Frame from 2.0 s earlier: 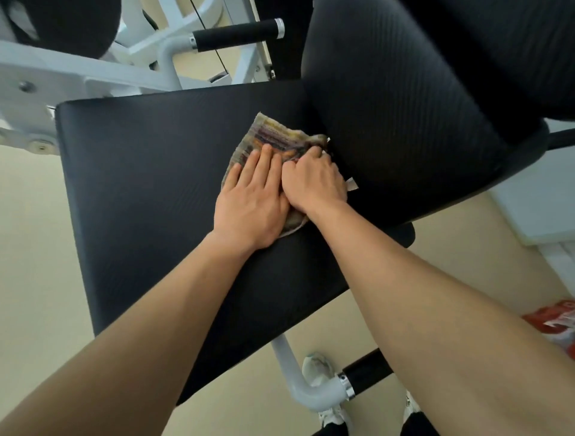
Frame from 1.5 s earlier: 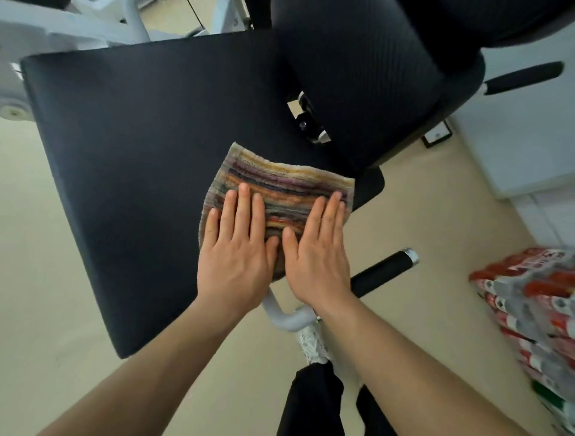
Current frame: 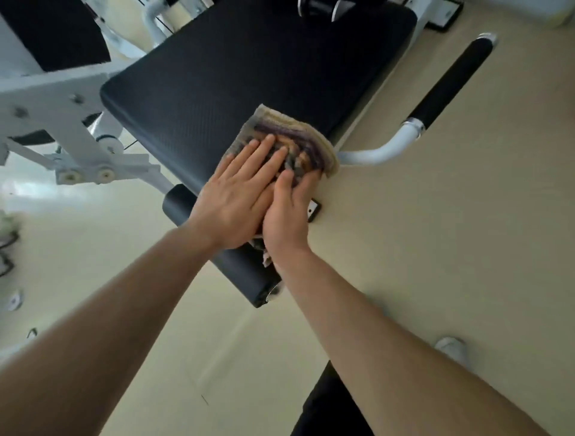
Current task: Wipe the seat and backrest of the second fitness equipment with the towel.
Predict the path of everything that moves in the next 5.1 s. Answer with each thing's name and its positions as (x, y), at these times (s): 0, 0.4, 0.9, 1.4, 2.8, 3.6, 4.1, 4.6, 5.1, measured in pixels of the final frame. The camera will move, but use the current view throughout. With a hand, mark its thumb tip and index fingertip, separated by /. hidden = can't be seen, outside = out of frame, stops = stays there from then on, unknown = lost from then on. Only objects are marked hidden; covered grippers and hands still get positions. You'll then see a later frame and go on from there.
striped multicolor towel: (280, 160) (269, 183) (229, 199) (214, 171) (195, 167) (176, 141) (140, 121) (203, 180) (239, 214)
left hand: (276, 187)/(279, 151) (262, 213)/(272, 176) (221, 207)/(208, 176) (153, 171)/(143, 146) (174, 178)/(175, 174) (152, 150)/(157, 148) (124, 128)/(132, 120) (193, 193)/(198, 181) (227, 213)/(234, 206)
right hand: (287, 168)/(316, 152) (273, 213)/(295, 187) (225, 209)/(223, 176) (151, 169)/(149, 134) (167, 170)/(146, 135) (141, 143)/(122, 108) (119, 135)/(100, 99) (185, 186)/(161, 153) (196, 198)/(190, 183)

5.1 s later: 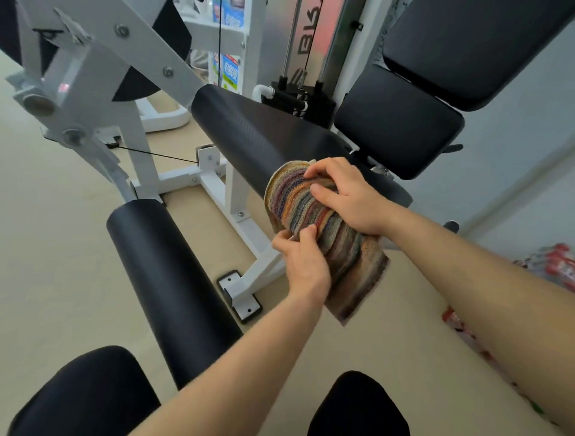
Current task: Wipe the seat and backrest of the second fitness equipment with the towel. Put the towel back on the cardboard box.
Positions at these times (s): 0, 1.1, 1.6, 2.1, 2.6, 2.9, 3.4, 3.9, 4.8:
striped multicolor towel: (322, 229) (236, 95) hidden hidden hidden hidden outside outside outside
left hand: (305, 224)/(292, 228) outside unknown
right hand: (313, 187)/(306, 176) (371, 20)/(347, 85) unknown

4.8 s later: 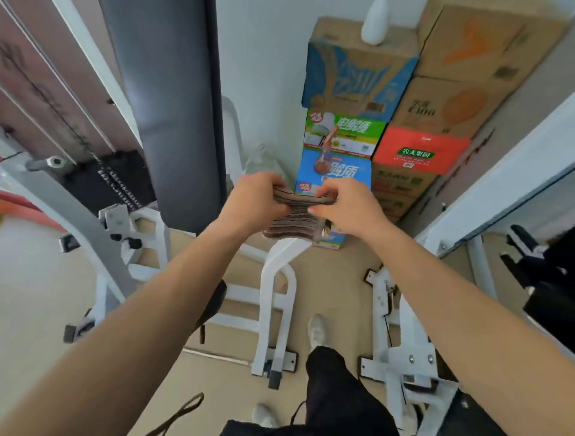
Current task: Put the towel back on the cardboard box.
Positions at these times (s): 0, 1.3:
striped multicolor towel: (298, 214) (365, 151)
left hand: (285, 205)/(285, 188) (343, 159)/(340, 162)
right hand: (309, 208)/(314, 200) (376, 159)/(380, 158)

